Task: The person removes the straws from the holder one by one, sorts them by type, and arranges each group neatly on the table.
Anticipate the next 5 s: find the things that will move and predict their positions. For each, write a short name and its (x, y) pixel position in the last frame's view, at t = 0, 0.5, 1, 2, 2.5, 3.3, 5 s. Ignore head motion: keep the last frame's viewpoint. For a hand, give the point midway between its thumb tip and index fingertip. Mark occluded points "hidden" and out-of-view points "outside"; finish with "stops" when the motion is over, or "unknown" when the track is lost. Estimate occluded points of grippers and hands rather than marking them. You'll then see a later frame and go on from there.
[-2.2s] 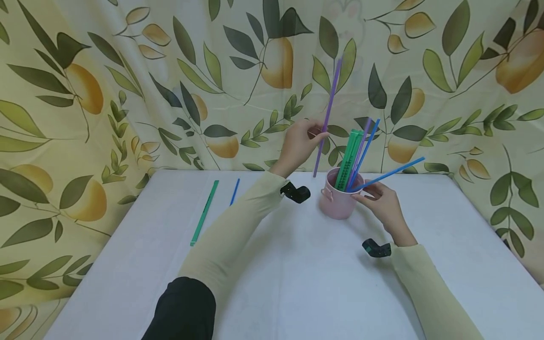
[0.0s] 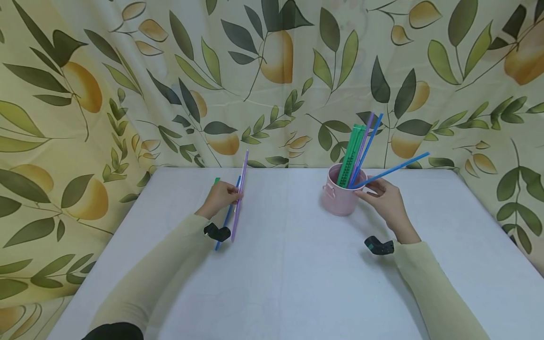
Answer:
purple straw: (240, 196) (238, 205) stops
left hand: (251, 195) (249, 204) (250, 206) (249, 207) (247, 207) (250, 195) (302, 169)

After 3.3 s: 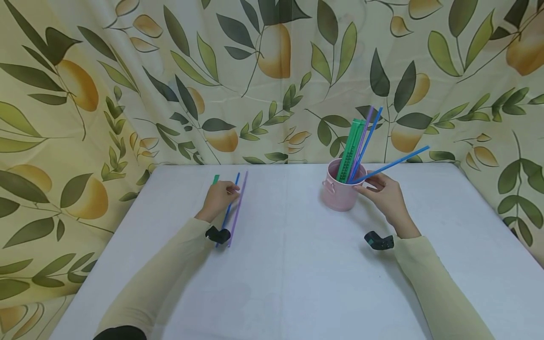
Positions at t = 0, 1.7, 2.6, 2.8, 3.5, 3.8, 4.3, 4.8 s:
blue straw: (392, 164) (392, 164) (392, 164) (392, 164) (392, 164) (393, 163) (387, 160) (376, 147)
left hand: (249, 192) (301, 165) (356, 165) (363, 168) (381, 171) (385, 173) (379, 171) (377, 157)

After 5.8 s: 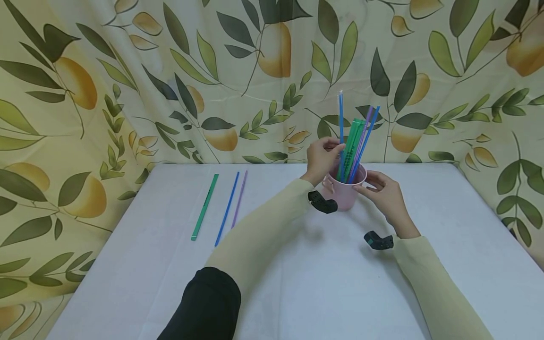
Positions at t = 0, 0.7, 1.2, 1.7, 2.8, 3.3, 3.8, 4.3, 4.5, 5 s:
blue straw: (342, 135) (323, 130) (313, 119) (299, 126) (255, 181) (240, 191) (228, 199) (226, 204) stops
left hand: (352, 144) (334, 130) (324, 119) (310, 126) (267, 172) (252, 181) (240, 189) (238, 194) (240, 195) (243, 195)

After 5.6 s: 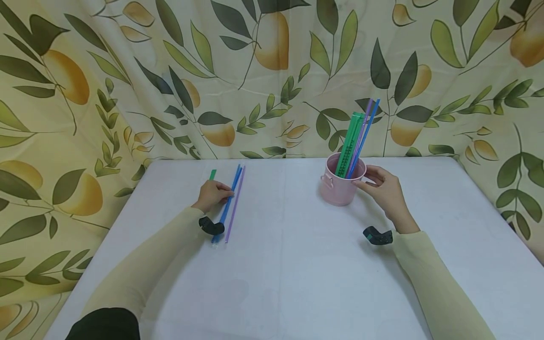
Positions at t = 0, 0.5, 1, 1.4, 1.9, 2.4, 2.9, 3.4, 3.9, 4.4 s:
left hand: (242, 192) (244, 191) (242, 193) (243, 192) (244, 184) (254, 171) (282, 160) (314, 151) (340, 148) (355, 148)

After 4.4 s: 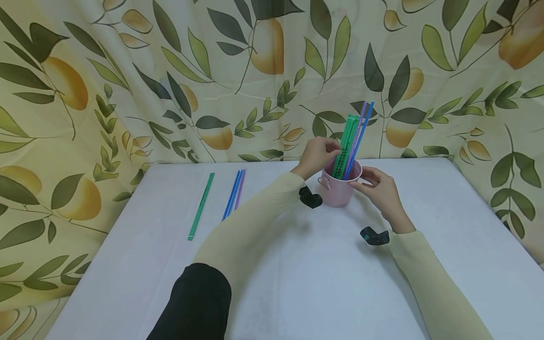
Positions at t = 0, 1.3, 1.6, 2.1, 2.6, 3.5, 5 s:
purple straw: (354, 138) (357, 140) (352, 139) (349, 138) (349, 138) (356, 139) (357, 102)
left hand: (351, 150) (366, 158) (360, 153) (356, 154) (356, 153) (366, 140) (369, 105)

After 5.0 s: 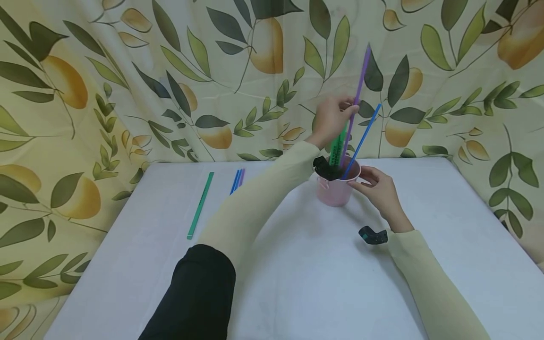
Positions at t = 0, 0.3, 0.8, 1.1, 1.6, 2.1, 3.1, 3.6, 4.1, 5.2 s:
purple straw: (356, 102) (352, 100) (336, 116) (323, 134) (307, 157) (289, 168) (255, 181) (246, 189) (243, 199) (241, 203)
left hand: (368, 105) (365, 99) (349, 113) (337, 127) (321, 148) (304, 157) (270, 168) (260, 176) (257, 185) (254, 189)

